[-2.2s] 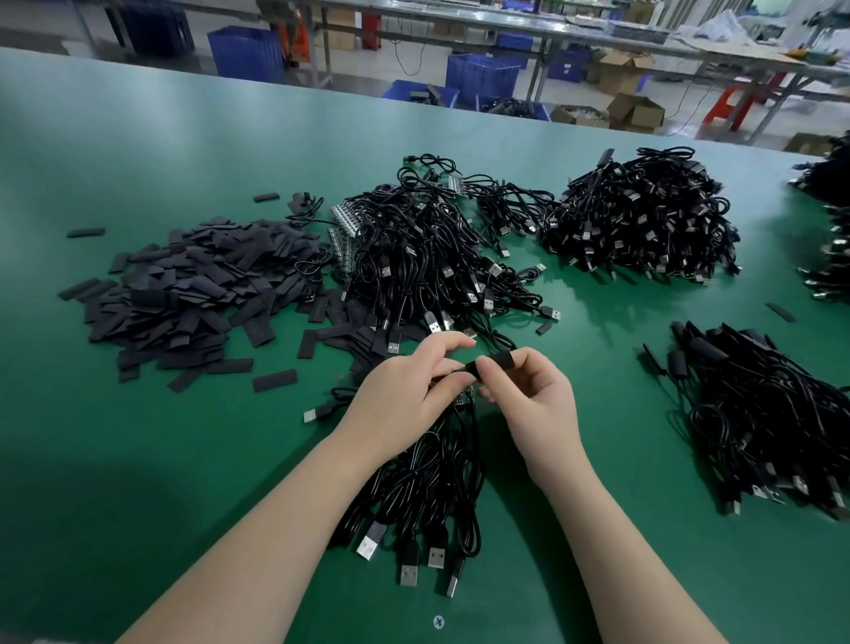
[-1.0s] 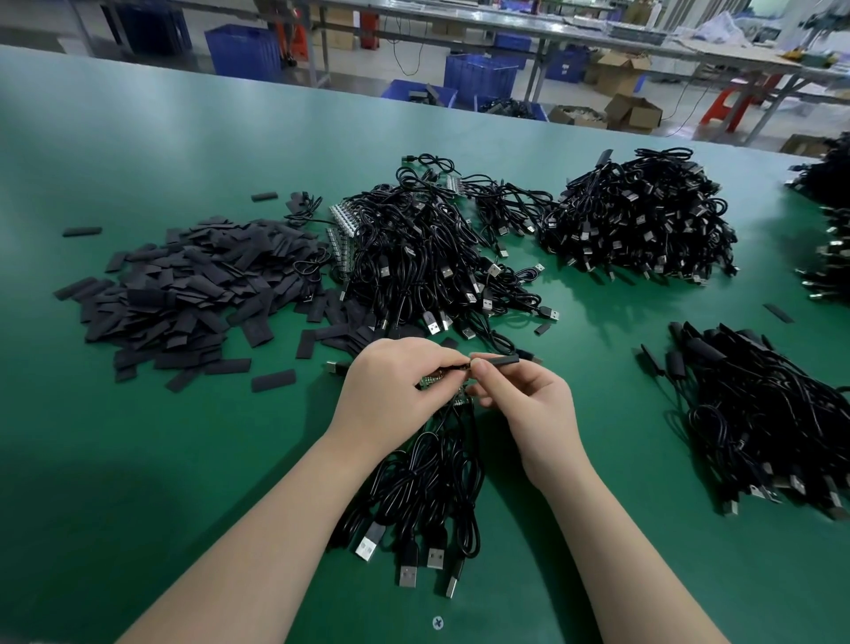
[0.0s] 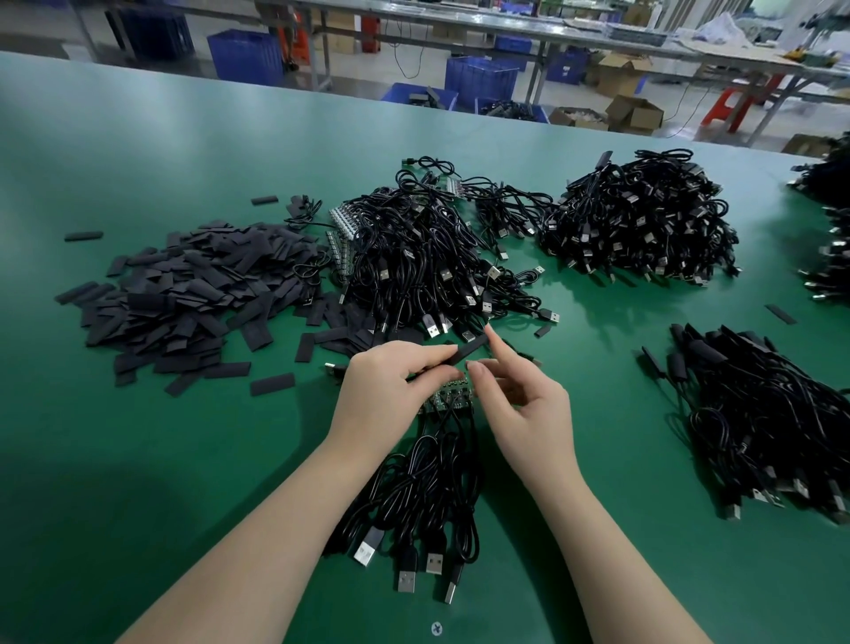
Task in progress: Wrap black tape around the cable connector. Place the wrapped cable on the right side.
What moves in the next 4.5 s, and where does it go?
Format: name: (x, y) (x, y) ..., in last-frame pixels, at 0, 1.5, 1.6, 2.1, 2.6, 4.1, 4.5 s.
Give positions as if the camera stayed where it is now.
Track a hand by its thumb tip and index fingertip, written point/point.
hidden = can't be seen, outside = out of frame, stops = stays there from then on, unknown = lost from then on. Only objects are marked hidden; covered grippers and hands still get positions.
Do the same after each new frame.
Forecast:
black USB cable: (420, 373) (733, 390) (728, 412) (710, 421) stops
flat black tape sleeve: (469, 348) (710, 307) (708, 356) (691, 355) stops
green circuit board strip with attached USB cables: (424, 475) (424, 475) (424, 475) (424, 475) (428, 461) (418, 462) (412, 462)
black USB cable: (466, 497) (466, 497) (466, 497) (466, 497) (469, 485) (478, 491) (568, 433)
left hand: (453, 369)/(455, 342) (399, 328)/(426, 312) (398, 342)/(430, 318) (411, 348)/(428, 330) (448, 339)/(458, 361) (470, 367)/(477, 360) (462, 372)/(444, 326)
right hand: (468, 368)/(484, 322) (718, 328)/(725, 339) (704, 363)/(722, 357) (452, 387)/(465, 365) (479, 368)/(486, 361) (494, 360)/(487, 361) (610, 318)/(612, 318)

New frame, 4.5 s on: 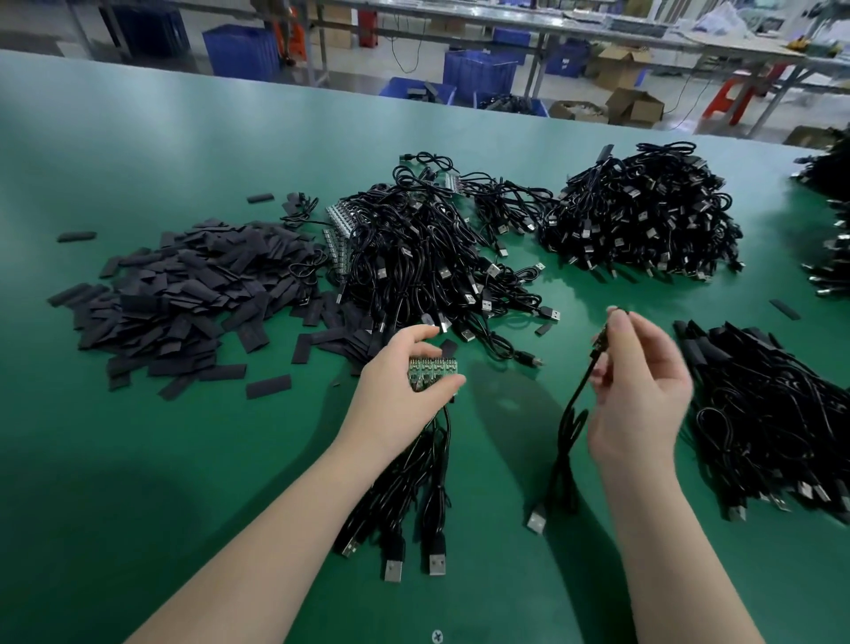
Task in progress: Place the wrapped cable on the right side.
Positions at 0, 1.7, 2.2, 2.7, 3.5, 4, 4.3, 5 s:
black USB cable: (570, 436) hidden hidden (337, 404) (343, 403) stops
flat black tape sleeve: hidden hidden (296, 321) (454, 296) (476, 352) (478, 354) (478, 358) (488, 352)
right hand: (612, 317)/(614, 318) (336, 350)/(318, 349) (332, 337)/(310, 328) (442, 307)/(446, 282) (466, 355)/(471, 335) (464, 360)/(471, 354) (464, 362)/(468, 361) (473, 359)/(482, 355)

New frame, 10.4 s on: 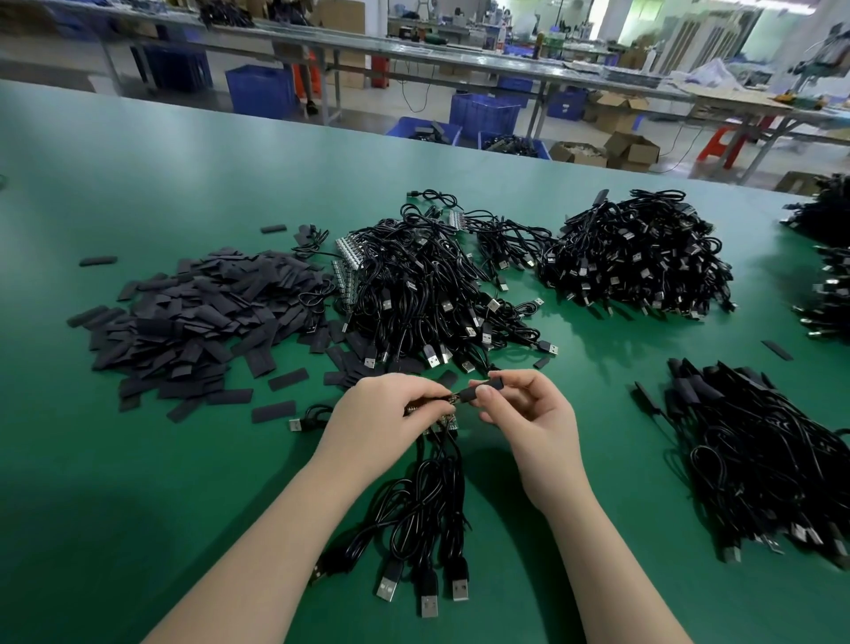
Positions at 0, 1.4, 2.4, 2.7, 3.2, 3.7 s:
black USB cable: (414, 405) (423, 411) (417, 406) (410, 402) (432, 406) (718, 424)
flat black tape sleeve: (483, 388) (485, 386) (477, 380) (465, 376) (507, 360) (689, 327)
left hand: (448, 402)/(454, 384) (455, 401)/(458, 391) (452, 397)/(456, 374) (434, 393)/(446, 373) (451, 403)/(458, 390) (421, 368)/(428, 343)
right hand: (478, 392)/(488, 381) (471, 389)/(491, 384) (462, 389)/(481, 351) (443, 396)/(468, 351) (469, 388)/(465, 386) (699, 347)/(706, 362)

